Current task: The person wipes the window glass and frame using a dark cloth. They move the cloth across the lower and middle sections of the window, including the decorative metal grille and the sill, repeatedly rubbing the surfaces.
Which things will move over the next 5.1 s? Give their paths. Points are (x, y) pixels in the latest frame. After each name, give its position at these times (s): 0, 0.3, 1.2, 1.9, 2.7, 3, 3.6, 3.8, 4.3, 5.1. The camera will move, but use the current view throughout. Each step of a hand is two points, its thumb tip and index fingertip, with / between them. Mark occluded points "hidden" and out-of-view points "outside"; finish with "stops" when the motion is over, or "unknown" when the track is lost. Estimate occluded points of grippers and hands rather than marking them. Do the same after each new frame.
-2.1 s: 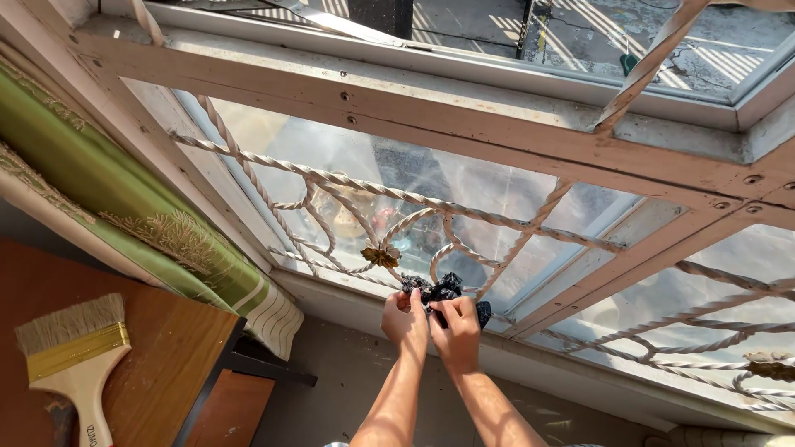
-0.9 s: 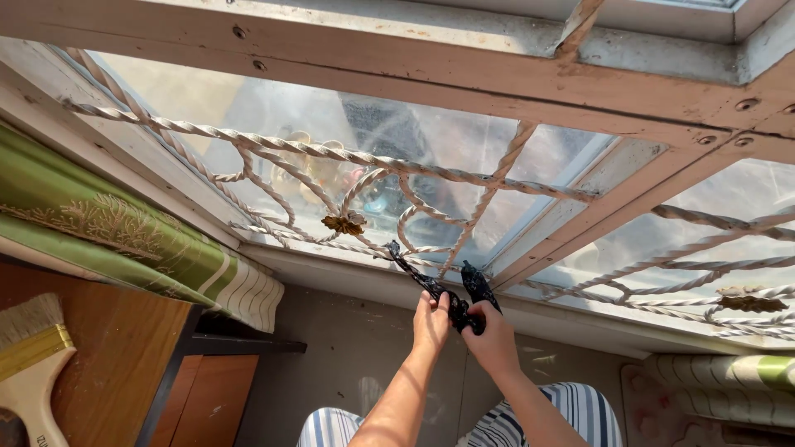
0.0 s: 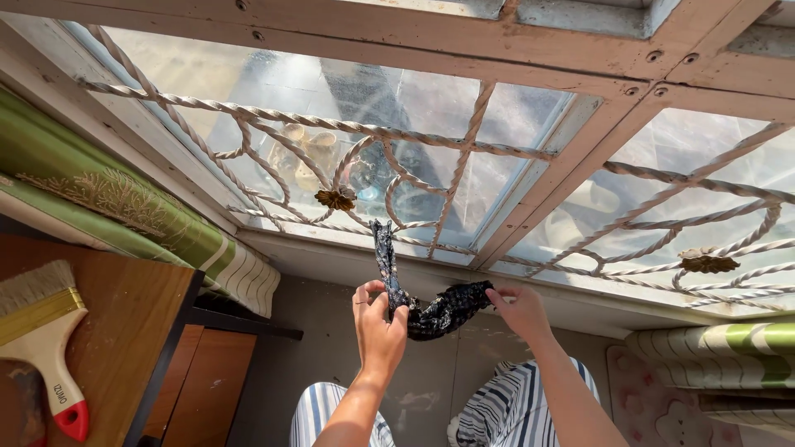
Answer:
dark patterned cloth: (429, 318) (467, 298) (435, 287) (458, 295) (403, 269) (407, 231) (405, 240) (404, 242) (354, 232) (366, 266)
left hand: (400, 308)/(393, 320) (420, 314)/(420, 310) (430, 295)/(421, 294) (440, 289)/(430, 286) (393, 275)/(382, 261) (404, 246)/(386, 221) (398, 246)/(399, 242) (395, 250)/(395, 244) (345, 236)/(344, 228) (358, 270)/(366, 274)
right hand: (488, 289)/(490, 298) (537, 265)/(532, 265) (448, 252)/(446, 244) (476, 273)/(472, 262) (420, 262)/(408, 258) (426, 241)/(409, 240) (418, 230)/(406, 223) (417, 232)/(405, 225) (371, 242)/(365, 224) (377, 263)/(381, 265)

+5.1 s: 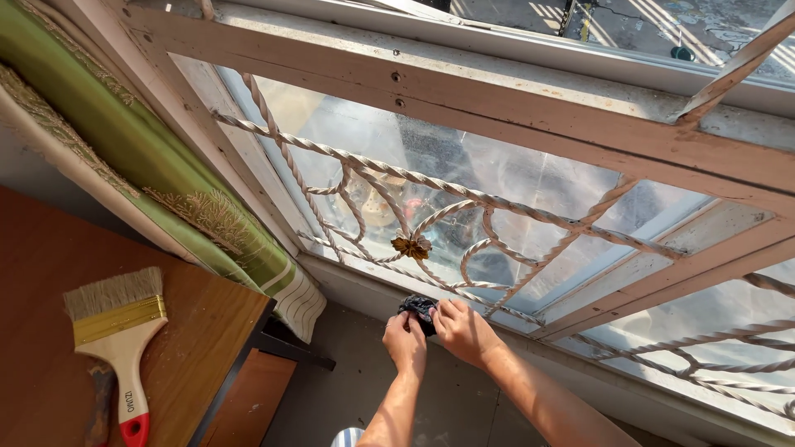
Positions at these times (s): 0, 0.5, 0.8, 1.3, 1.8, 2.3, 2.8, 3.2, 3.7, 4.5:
dark patterned cloth: (420, 312) (393, 270) (391, 271) (481, 325) (475, 338) (397, 300) (351, 238) (359, 245) (354, 247) (362, 247)
left hand: (409, 314)/(416, 319) (397, 282)/(392, 281) (399, 285)/(401, 270) (477, 337)/(478, 311) (457, 340)/(461, 335) (370, 289)/(369, 283) (337, 212)/(321, 224) (334, 218)/(342, 234) (318, 218)/(337, 236) (350, 235)/(329, 242)
right hand: (435, 313)/(437, 315) (418, 297)/(406, 278) (406, 287)/(411, 272) (504, 336)/(500, 321) (500, 349)/(497, 341) (420, 300)/(421, 281) (360, 295)/(355, 252) (364, 297)/(365, 255) (369, 297)/(369, 259) (375, 277)/(367, 241)

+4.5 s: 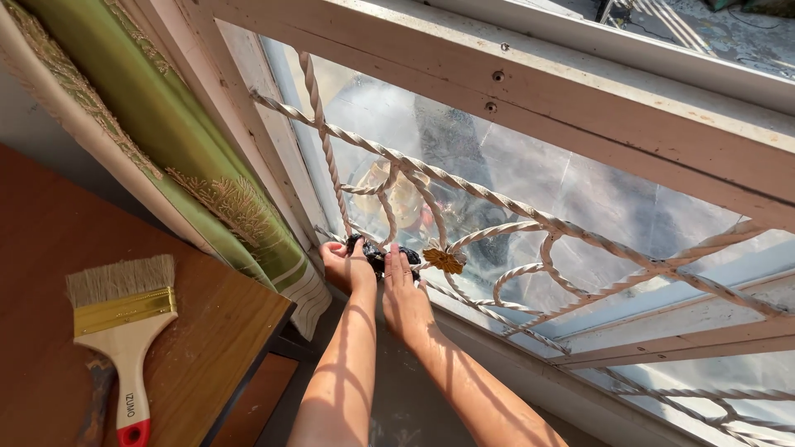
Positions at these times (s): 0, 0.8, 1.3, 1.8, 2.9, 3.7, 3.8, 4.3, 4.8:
dark patterned cloth: (379, 258) (374, 274) (367, 208) (375, 212) (372, 208) (336, 185) (335, 170) (339, 172) (320, 227)
left hand: (366, 242)/(344, 248) (367, 286)/(373, 280) (341, 191)/(341, 165) (336, 195)/(349, 183) (350, 190)/(353, 190) (297, 171)/(299, 161) (323, 153)/(321, 148) (335, 174)/(330, 191) (268, 142)/(263, 138)
right hand: (391, 293)/(386, 254) (384, 289)/(382, 290) (386, 241)/(387, 226) (397, 243)/(391, 243) (392, 241)/(377, 233) (358, 238)/(330, 220) (353, 201)/(333, 187) (343, 203)/(338, 199) (363, 265)/(365, 261)

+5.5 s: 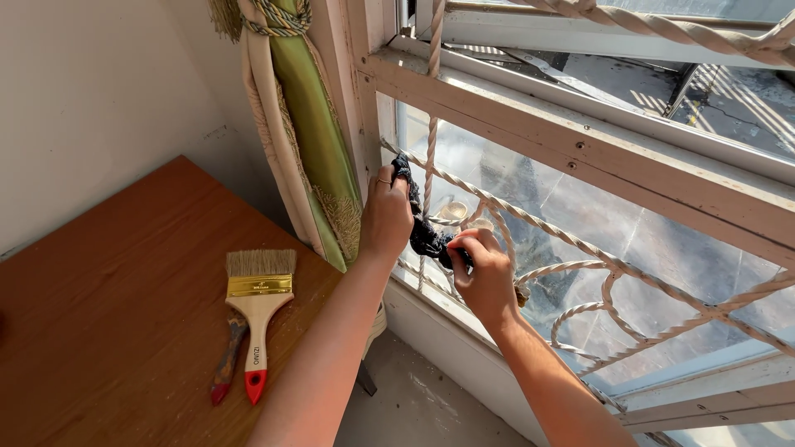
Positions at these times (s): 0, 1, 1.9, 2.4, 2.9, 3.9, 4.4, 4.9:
dark patterned cloth: (424, 232) (441, 238) (482, 231) (495, 239) (510, 243) (472, 217) (467, 203) (496, 210)
left hand: (403, 188)/(403, 186) (414, 182)/(419, 180) (428, 213)/(432, 196) (446, 216)/(441, 183) (465, 240)/(469, 214) (434, 157)/(428, 162) (364, 93)/(386, 91) (435, 159)/(439, 150)
right hand: (452, 251)/(449, 249) (467, 242)/(464, 238) (537, 242)/(529, 220) (546, 243)/(530, 221) (549, 245)/(532, 219) (543, 241)/(527, 218) (546, 225)/(545, 205) (594, 225)/(599, 228)

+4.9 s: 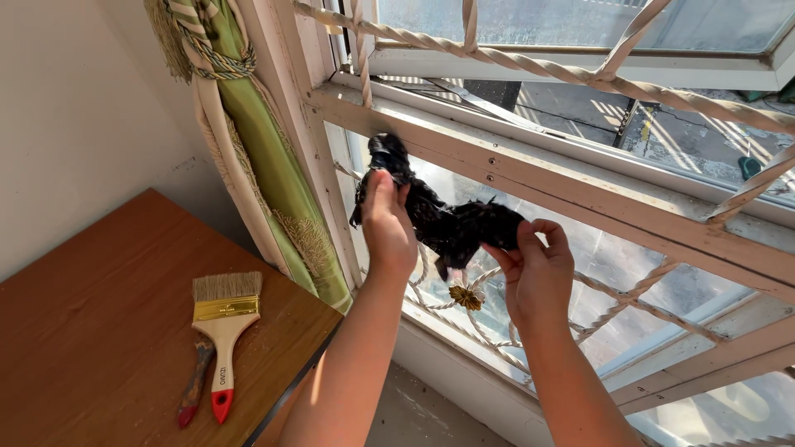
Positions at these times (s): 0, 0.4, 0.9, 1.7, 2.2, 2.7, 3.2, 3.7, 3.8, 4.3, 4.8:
dark patterned cloth: (441, 221) (519, 239) (568, 363) (494, 359) (493, 368) (481, 360) (491, 364) (492, 360) (488, 357) (420, 315) (485, 373)
left hand: (383, 178)/(386, 170) (445, 190)/(475, 198) (600, 366)/(610, 395) (451, 360)/(454, 356) (443, 356)/(449, 352) (422, 338)/(428, 335) (423, 338)/(428, 336) (418, 336)/(425, 333) (419, 333)/(426, 331) (412, 338)/(415, 334) (400, 333)/(407, 328)
right hand: (528, 229)/(532, 232) (596, 256)/(594, 242) (591, 395)/(634, 385) (482, 390)/(497, 352) (498, 395)/(502, 368) (485, 362)/(489, 363) (497, 394)/(489, 363) (486, 365)/(491, 350) (481, 365)/(486, 344) (417, 332)/(412, 309) (503, 381)/(496, 355)

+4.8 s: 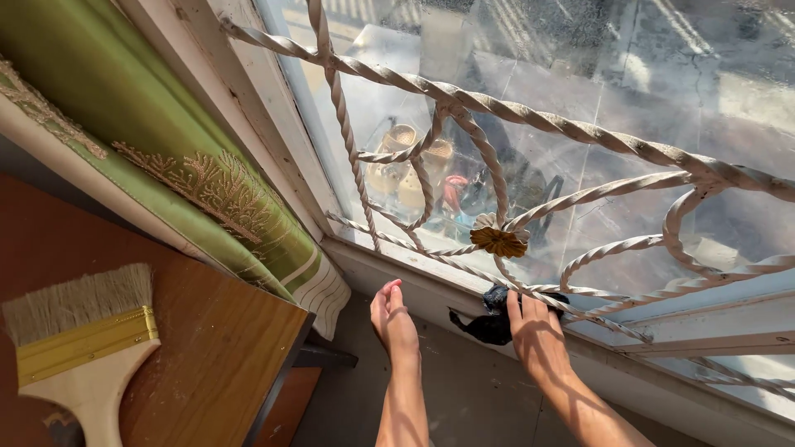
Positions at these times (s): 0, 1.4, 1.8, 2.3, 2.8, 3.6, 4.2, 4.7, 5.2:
dark patterned cloth: (502, 315) (381, 247) (391, 260) (509, 315) (554, 359) (589, 335) (509, 344) (451, 296) (402, 273)
left hand: (393, 291)/(400, 283) (380, 288)/(387, 281) (376, 292)/(382, 286) (404, 299)/(412, 293) (541, 344)/(542, 338) (510, 333)/(513, 326) (464, 309)/(475, 303) (403, 298)/(410, 291) (387, 295)/(394, 289)
right hand: (525, 321)/(514, 293) (390, 267)/(380, 240) (407, 258)/(401, 244) (524, 316)/(529, 306) (573, 357)/(576, 345) (570, 337)/(570, 319) (532, 346)/(523, 329) (449, 291)/(444, 271) (425, 274)/(409, 260)

